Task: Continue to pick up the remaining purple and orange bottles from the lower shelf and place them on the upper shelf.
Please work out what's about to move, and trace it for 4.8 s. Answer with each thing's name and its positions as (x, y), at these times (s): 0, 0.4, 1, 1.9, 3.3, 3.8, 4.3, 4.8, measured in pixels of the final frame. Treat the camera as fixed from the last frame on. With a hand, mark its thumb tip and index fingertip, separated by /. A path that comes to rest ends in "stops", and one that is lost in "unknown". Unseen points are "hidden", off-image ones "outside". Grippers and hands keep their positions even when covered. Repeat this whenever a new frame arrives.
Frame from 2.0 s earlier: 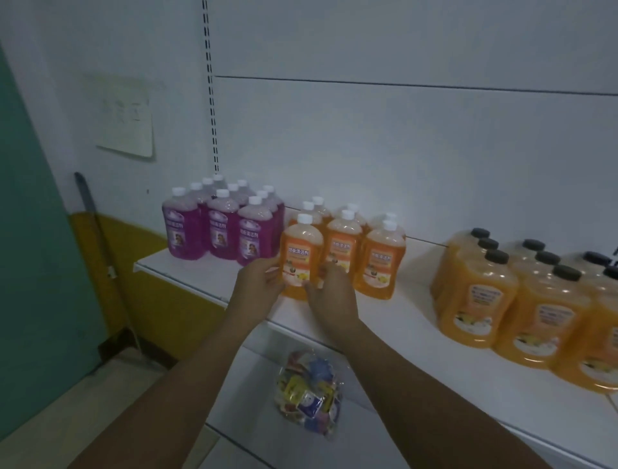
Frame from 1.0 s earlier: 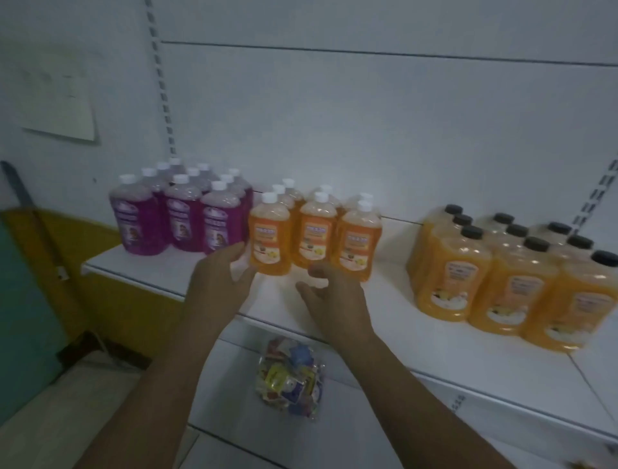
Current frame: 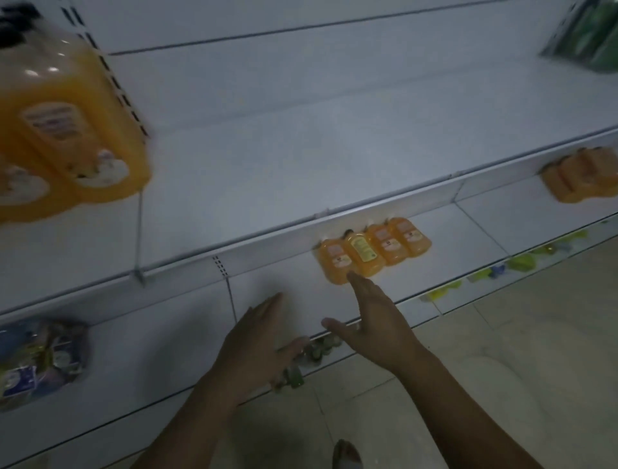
orange bottle with white cap: (335, 261) (335, 261) (339, 267) (148, 348) outside stops
left hand: (310, 335)/(281, 289) (343, 278)/(339, 283) (344, 282)/(343, 279) (122, 418)/(92, 367) outside outside outside/(22, 363) (366, 326)/(325, 269)
right hand: (322, 320)/(350, 270) (343, 279)/(352, 274) (348, 277)/(350, 274) (169, 415)/(149, 365) outside outside (44, 463)/(111, 314) (368, 326)/(404, 271)

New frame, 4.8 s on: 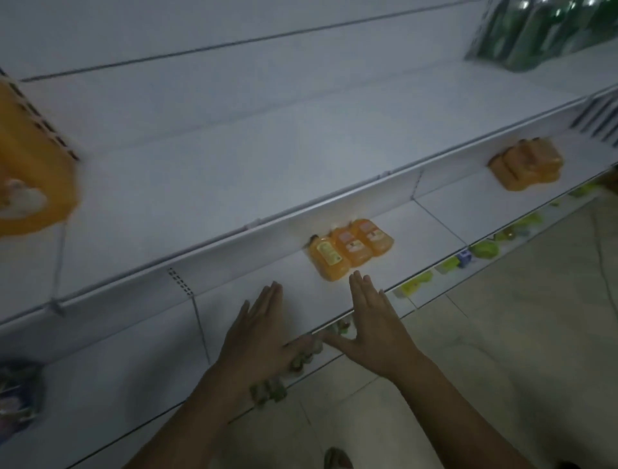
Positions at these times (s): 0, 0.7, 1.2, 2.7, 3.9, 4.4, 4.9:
orange bottle with black cap and yellow label: (328, 256) (327, 254) (330, 268) outside hidden hidden hidden
left hand: (317, 331)/(277, 278) (339, 266)/(333, 272) (334, 287)/(331, 278) outside (285, 366)/(279, 331) (366, 260)/(347, 267) (360, 254)/(353, 260)
right hand: (318, 330)/(354, 271) (329, 265)/(339, 254) (336, 285)/(338, 283) outside (304, 337)/(316, 299) (359, 267)/(373, 258) (355, 254)/(356, 258)

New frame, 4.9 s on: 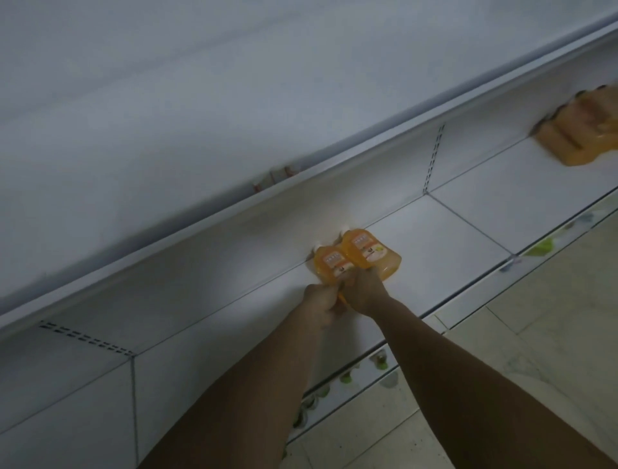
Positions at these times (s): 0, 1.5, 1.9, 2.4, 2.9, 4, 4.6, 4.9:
orange bottle with white cap: (370, 252) (370, 252) (370, 252) (370, 252) (370, 252) (370, 252) (374, 260) (378, 280)

